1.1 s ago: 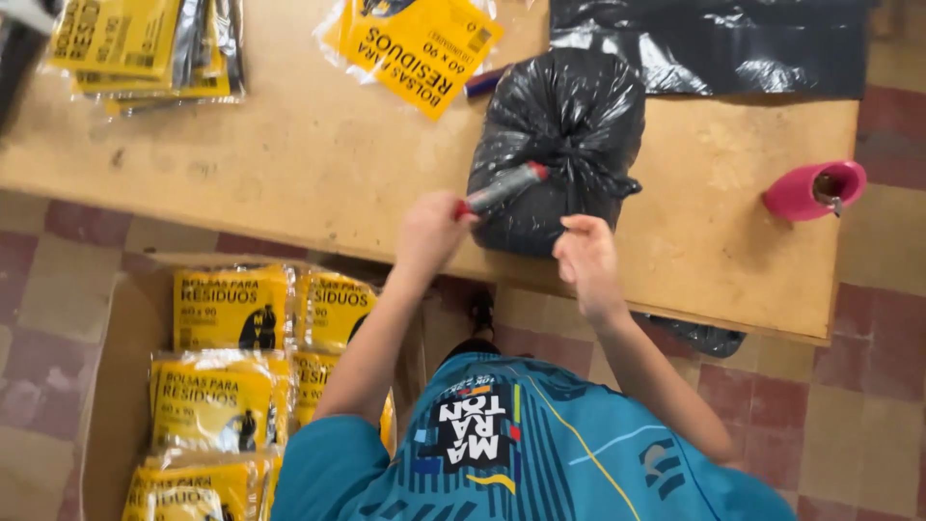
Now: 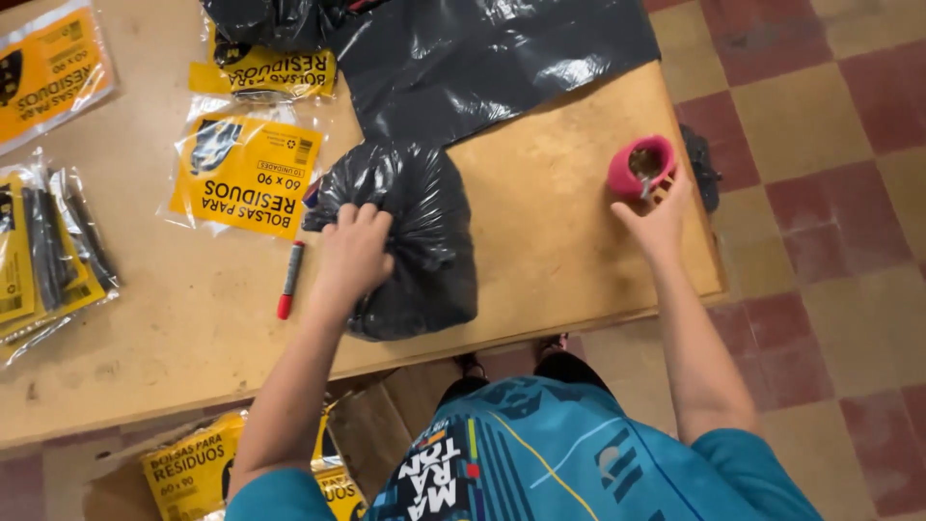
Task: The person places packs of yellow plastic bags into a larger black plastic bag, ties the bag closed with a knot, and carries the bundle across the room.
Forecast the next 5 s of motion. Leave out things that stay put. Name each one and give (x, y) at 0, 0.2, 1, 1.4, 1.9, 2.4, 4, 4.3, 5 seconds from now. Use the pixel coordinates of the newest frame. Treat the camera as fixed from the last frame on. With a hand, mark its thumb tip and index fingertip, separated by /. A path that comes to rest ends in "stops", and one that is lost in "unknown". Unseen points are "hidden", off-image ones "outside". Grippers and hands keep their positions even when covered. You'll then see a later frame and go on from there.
knotted full black plastic bag: (395, 239) (397, 240) (551, 357) (777, 456) (912, 457) outside (680, 84) (667, 106) (672, 106)
pink mate cup with metal straw: (641, 168) (641, 165) outside outside outside outside hidden hidden outside
left hand: (383, 259)/(383, 227) (383, 259)/(378, 232) (535, 363)/(521, 357) (751, 457)/(743, 451) (900, 465)/(889, 458) outside (697, 83)/(685, 84) (689, 103)/(679, 107) outside
right hand: (616, 204)/(678, 161) (610, 194)/(661, 140) outside outside outside outside unknown

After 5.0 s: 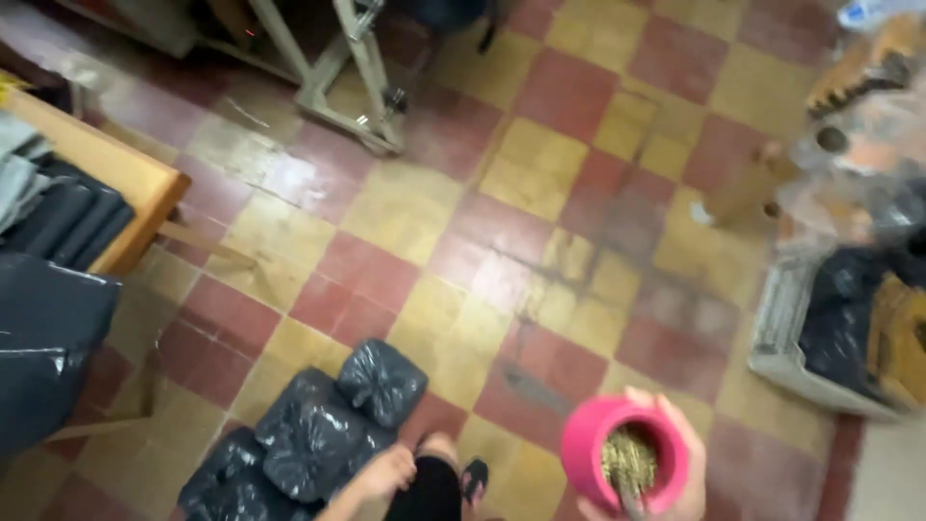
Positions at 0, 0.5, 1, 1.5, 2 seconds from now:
pink mate cup with metal straw: (625, 456) (866, 125) outside outside outside
left hand: (423, 468)/(419, 460) (414, 365)/(415, 358) outside outside outside
right hand: outside/(657, 495) (808, 200)/(921, 52) outside outside outside

